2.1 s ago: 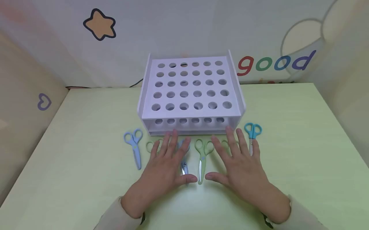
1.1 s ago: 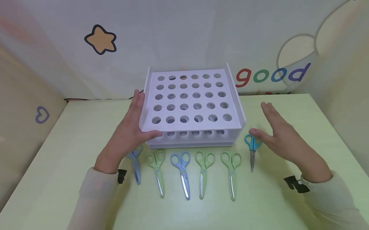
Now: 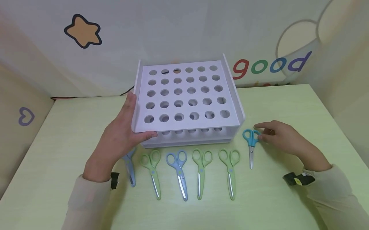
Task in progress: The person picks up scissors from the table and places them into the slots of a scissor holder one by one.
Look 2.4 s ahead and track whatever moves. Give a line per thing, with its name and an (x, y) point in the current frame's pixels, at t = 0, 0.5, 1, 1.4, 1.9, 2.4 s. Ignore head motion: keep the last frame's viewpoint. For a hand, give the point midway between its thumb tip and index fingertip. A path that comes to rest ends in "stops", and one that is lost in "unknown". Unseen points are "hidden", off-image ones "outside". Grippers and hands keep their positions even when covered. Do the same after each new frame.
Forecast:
teal-handled scissors: (251, 145) (251, 145) (251, 145) (251, 142) (250, 141) (257, 139)
right hand: (254, 131) (251, 133) (252, 134) (253, 132) (256, 131) (262, 125)

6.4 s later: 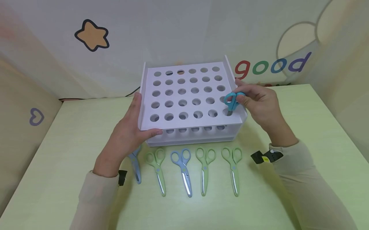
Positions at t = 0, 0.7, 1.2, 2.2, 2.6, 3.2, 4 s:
right hand: (232, 95) (230, 100) (230, 104) (233, 96) (252, 90) (249, 123) (233, 150)

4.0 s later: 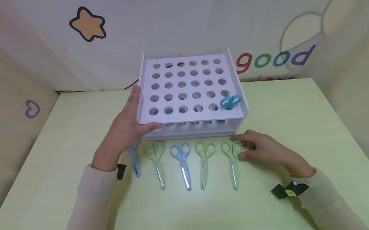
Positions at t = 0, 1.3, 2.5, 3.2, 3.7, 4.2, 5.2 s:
light green scissors: (233, 162) (235, 159) (249, 145) (251, 140) (253, 128) (252, 114) (237, 100)
right hand: (233, 145) (241, 146) (251, 128) (253, 126) (260, 116) (262, 101) (251, 88)

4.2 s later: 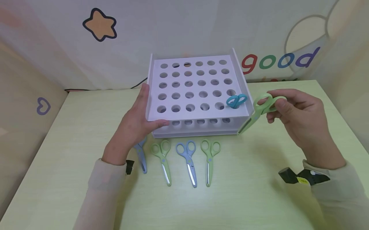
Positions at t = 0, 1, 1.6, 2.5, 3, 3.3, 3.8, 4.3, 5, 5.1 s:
light green scissors: (259, 111) (245, 97) (233, 94) (218, 93) (215, 95) (212, 96) (209, 101) (207, 105) stops
right hand: (268, 99) (257, 87) (243, 84) (227, 85) (220, 87) (217, 89) (213, 97) (209, 101) stops

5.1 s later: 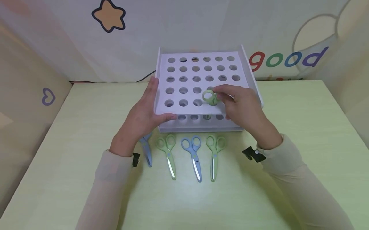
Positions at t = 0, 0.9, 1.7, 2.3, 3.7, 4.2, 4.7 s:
light green scissors: (214, 155) (214, 155) (214, 155) (214, 155) (215, 159) (219, 145) (228, 144)
right hand: (216, 95) (244, 92) (229, 128) (221, 140) (223, 146) (226, 132) (230, 126)

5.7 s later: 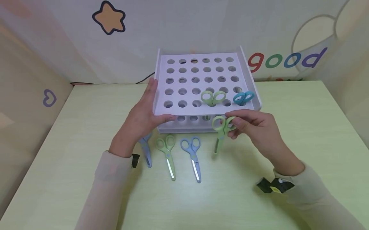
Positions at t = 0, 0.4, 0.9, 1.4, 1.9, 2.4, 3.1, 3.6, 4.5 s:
light green scissors: (222, 134) (221, 122) (218, 112) (210, 97) (202, 92) (194, 88) (182, 94) (182, 101) (181, 103)
right hand: (228, 118) (230, 109) (229, 99) (223, 84) (214, 81) (206, 77) (190, 85) (188, 93) (188, 98)

